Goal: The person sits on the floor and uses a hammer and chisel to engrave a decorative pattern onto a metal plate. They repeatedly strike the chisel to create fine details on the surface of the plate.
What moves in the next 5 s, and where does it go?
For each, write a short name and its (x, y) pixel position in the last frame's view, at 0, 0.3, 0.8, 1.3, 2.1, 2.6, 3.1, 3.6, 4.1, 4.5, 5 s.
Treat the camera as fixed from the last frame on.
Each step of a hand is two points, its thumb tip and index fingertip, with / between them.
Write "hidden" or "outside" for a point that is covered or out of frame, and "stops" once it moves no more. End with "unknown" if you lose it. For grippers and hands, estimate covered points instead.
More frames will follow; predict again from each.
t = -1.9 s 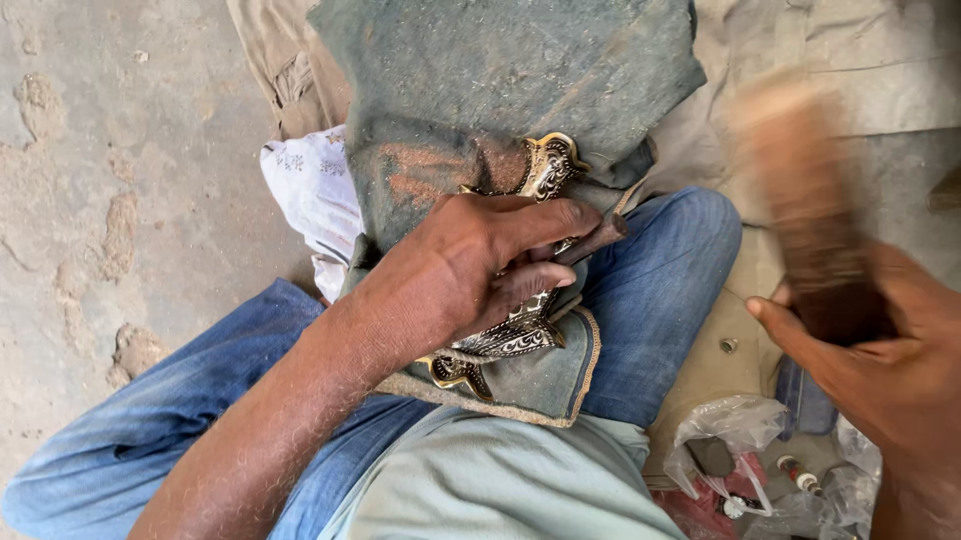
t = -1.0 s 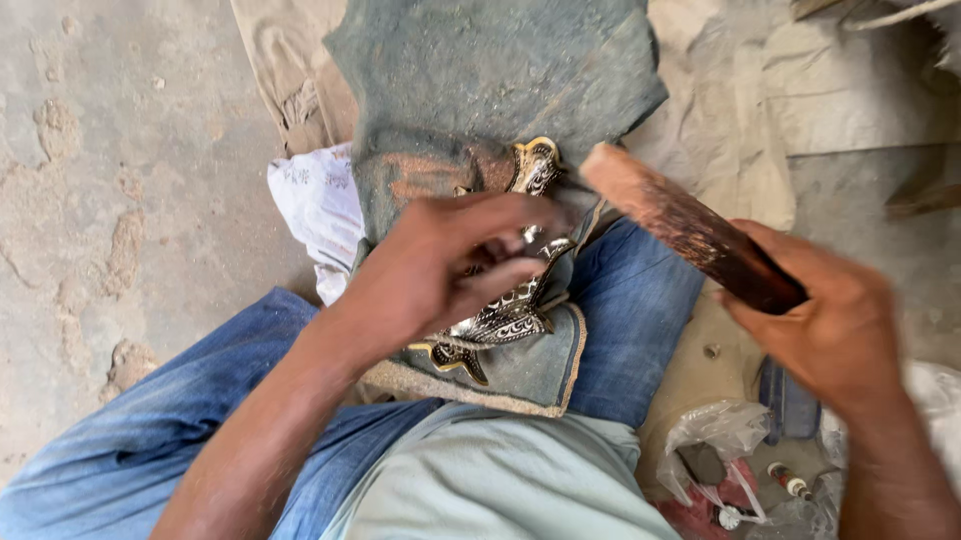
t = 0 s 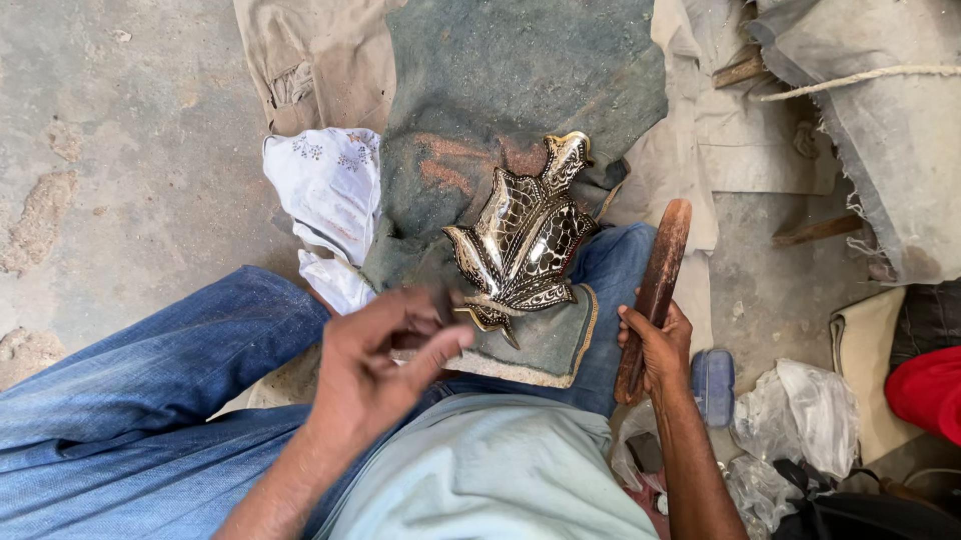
wooden mallet stick: (655, 300) (655, 298) (659, 297) (680, 282) (676, 157) (643, 144) (653, 148) (777, 97) (762, 114) (698, 120) (658, 168)
small metal chisel: (428, 327) (488, 255) (530, 219) (546, 192) (552, 184) (552, 184) (547, 186) (554, 182) (553, 188) stops
left hand: (467, 340)/(460, 307) (503, 282)/(496, 240) (544, 251)/(536, 200) (561, 232)/(537, 198) (561, 222)/(549, 168) (563, 224)/(549, 163) (557, 225)/(542, 173) (562, 225)/(549, 167) stops
right hand: (622, 311)/(635, 294) (623, 310)/(635, 292) (625, 311)/(638, 293) (655, 308)/(670, 273) (748, 202)/(713, 122) (728, 201)/(695, 127) (709, 183)/(676, 103) (724, 176)/(739, 99) (717, 187)/(709, 99) (724, 205)/(717, 130) (720, 225)/(708, 162)

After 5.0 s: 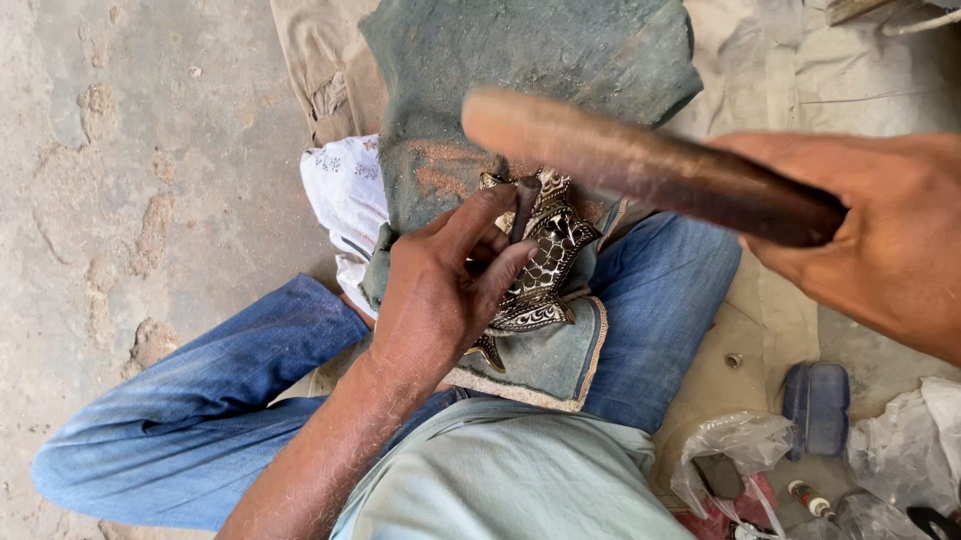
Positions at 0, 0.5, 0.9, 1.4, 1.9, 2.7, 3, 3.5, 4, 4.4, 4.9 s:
wooden mallet stick: (661, 170) (668, 180) (881, 104) (901, 110) (870, 245) (664, 164) (652, 179) (658, 155) (642, 184) (774, 137) (779, 134)
small metal chisel: (522, 213) (523, 213) (520, 203) (520, 207) (487, 231) (501, 227) (497, 223) (497, 227) (499, 231) (511, 229) (514, 237)
left hand: (534, 252)/(519, 187) (530, 248)/(521, 190) (533, 247)/(512, 194) (531, 252)/(511, 201) (509, 266)/(481, 239) (519, 263)/(493, 210) (517, 263)/(495, 215) (519, 264)/(493, 208) (523, 268)/(497, 210) (523, 270)/(498, 213) (527, 276)/(503, 218)
right hand: (737, 237)/(724, 160) (750, 247)/(728, 189) (776, 204)/(783, 194) (763, 221)/(756, 151) (797, 233)/(829, 162) (750, 230)/(715, 137) (754, 239)/(696, 153) (737, 234)/(732, 194) (731, 241)/(691, 163) (735, 239)/(715, 145) (726, 236)/(723, 142)

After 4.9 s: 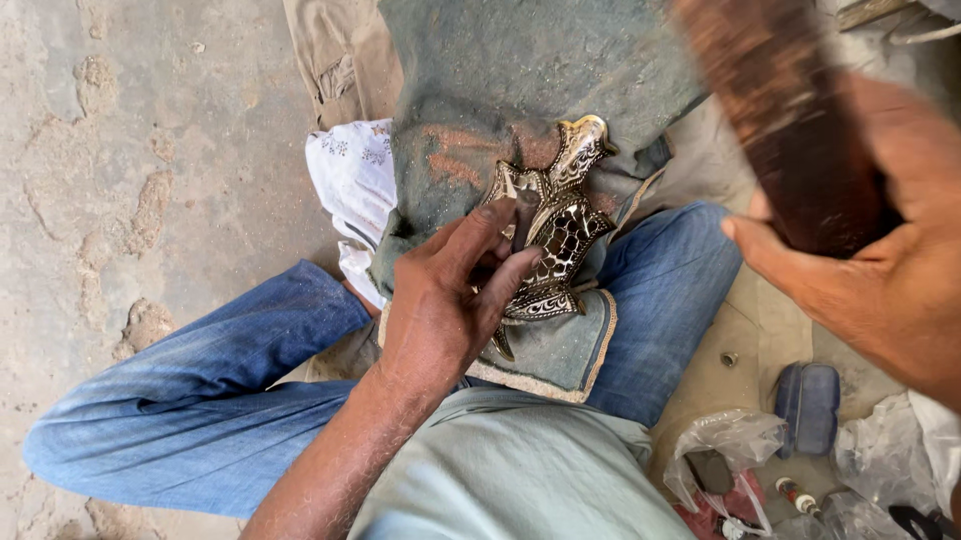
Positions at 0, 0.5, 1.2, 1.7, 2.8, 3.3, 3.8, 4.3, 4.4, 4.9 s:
wooden mallet stick: (788, 120) (687, 128) (674, 201) (860, 142) (682, 208) (713, 187) (726, 199) (776, 111) (814, 117) (705, 203)
small metal chisel: (522, 222) (519, 217) (520, 227) (518, 228) (508, 236) (512, 241) (505, 250) (496, 220) (501, 224) (477, 276)
left hand: (535, 261)/(513, 203) (531, 257)/(510, 198) (533, 262)/(512, 213) (530, 263)/(508, 207) (524, 268)/(503, 215) (523, 270)/(508, 214) (520, 265)/(503, 239) (520, 256)/(490, 220) (521, 258)/(496, 217) (513, 287)/(482, 242)
right hand: (733, 221)/(733, 128) (751, 226)/(753, 160) (733, 240)/(729, 154) (762, 253)/(761, 161) (765, 263)/(758, 184) (770, 266)/(765, 185) (791, 266)/(823, 195) (783, 244)/(803, 231) (785, 253)/(797, 236) (790, 272)/(806, 193)

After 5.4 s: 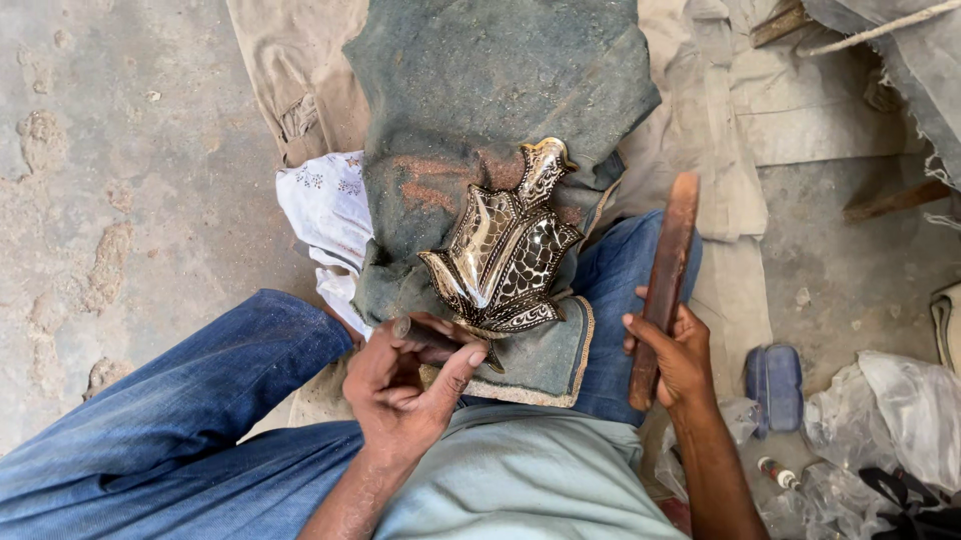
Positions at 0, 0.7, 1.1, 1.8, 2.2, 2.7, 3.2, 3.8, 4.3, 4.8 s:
wooden mallet stick: (664, 289) (672, 278) (666, 302) (754, 92) (749, 103) (802, 219) (788, 192) (680, 231) (700, 229) (682, 241)
small metal chisel: (437, 342) (429, 310) (432, 267) (483, 202) (490, 186) (598, 192) (611, 200) (609, 205) stops
left hand: (470, 351)/(445, 332) (460, 321)/(442, 311) (470, 283)/(458, 275) (507, 229)/(479, 207) (520, 217)/(498, 191) (593, 229)/(607, 172) (600, 232)/(620, 181) (599, 231)/(618, 186) (601, 236)/(624, 191) (598, 240)/(619, 188)
right hand: (627, 318)/(636, 291) (641, 302)/(641, 280) (629, 326)/(639, 298) (701, 205)/(721, 165) (745, 196)/(784, 101) (691, 302)/(712, 263) (713, 269)/(724, 241) (712, 290)/(712, 252) (729, 283)/(730, 233) (714, 286)/(721, 236)

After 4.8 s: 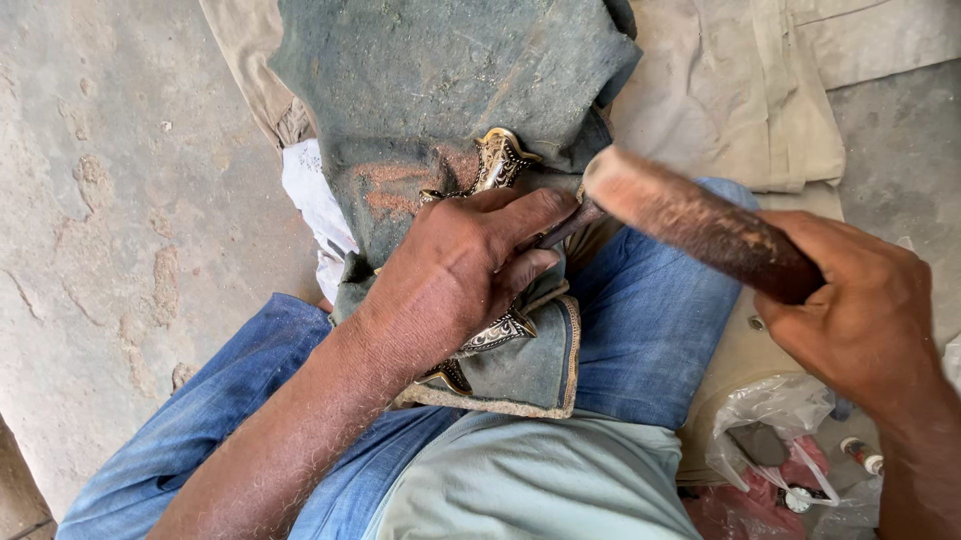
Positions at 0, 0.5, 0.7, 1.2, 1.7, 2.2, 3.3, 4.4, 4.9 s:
wooden mallet stick: (706, 228) (768, 191) (825, 176) (855, 212) (839, 185) (701, 221) (851, 143) (750, 177) (838, 150)
small metal chisel: (568, 226) (569, 234) (569, 228) (578, 223) (573, 224) (574, 223) (576, 205) stops
left hand: (557, 264)/(576, 198) (560, 264)/(586, 202) (561, 260)/(587, 199) (562, 259)/(589, 198) (559, 258)/(584, 196) (562, 257)/(588, 194) (562, 241)/(587, 179) stops
right hand: (753, 282)/(756, 218) (742, 285)/(746, 242) (747, 285)/(749, 244) (740, 280)/(757, 237) (745, 275)/(758, 248) (733, 291)/(741, 245) (765, 258)/(762, 200) (750, 263)/(752, 220) (746, 262)/(751, 207)

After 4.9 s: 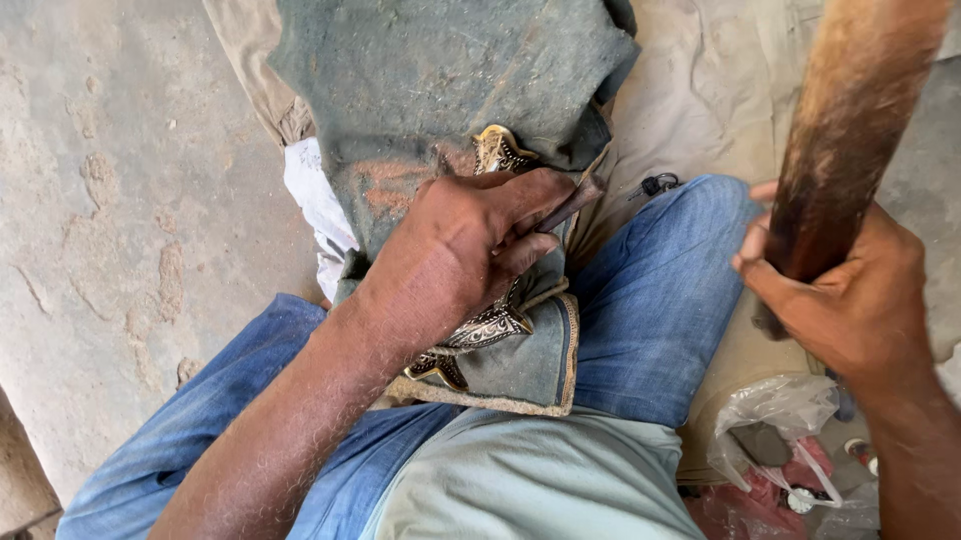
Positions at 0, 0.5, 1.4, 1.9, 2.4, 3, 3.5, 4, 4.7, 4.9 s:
wooden mallet stick: (841, 150) (704, 207) (718, 191) (769, 191) (873, 207) (742, 88) (775, 74) (869, 104) (860, 87) (690, 161)
small metal chisel: (569, 207) (562, 210) (561, 209) (559, 211) (527, 194) (526, 176) (534, 180) stops
left hand: (556, 243)/(581, 184) (551, 246)/(574, 183) (550, 245)/(573, 185) (545, 246)/(567, 182) (526, 236)/(535, 175) (527, 222)/(524, 154) (534, 225)/(538, 151) (535, 223)/(532, 156) stops
right hand: (748, 264)/(753, 208) (738, 255)/(735, 197) (752, 270)/(756, 227) (764, 269)/(774, 222) (747, 260)/(773, 239) (749, 184)/(760, 130) (737, 196)/(737, 143) (762, 193)/(775, 128) (752, 198)/(762, 134) (764, 214)/(752, 161)

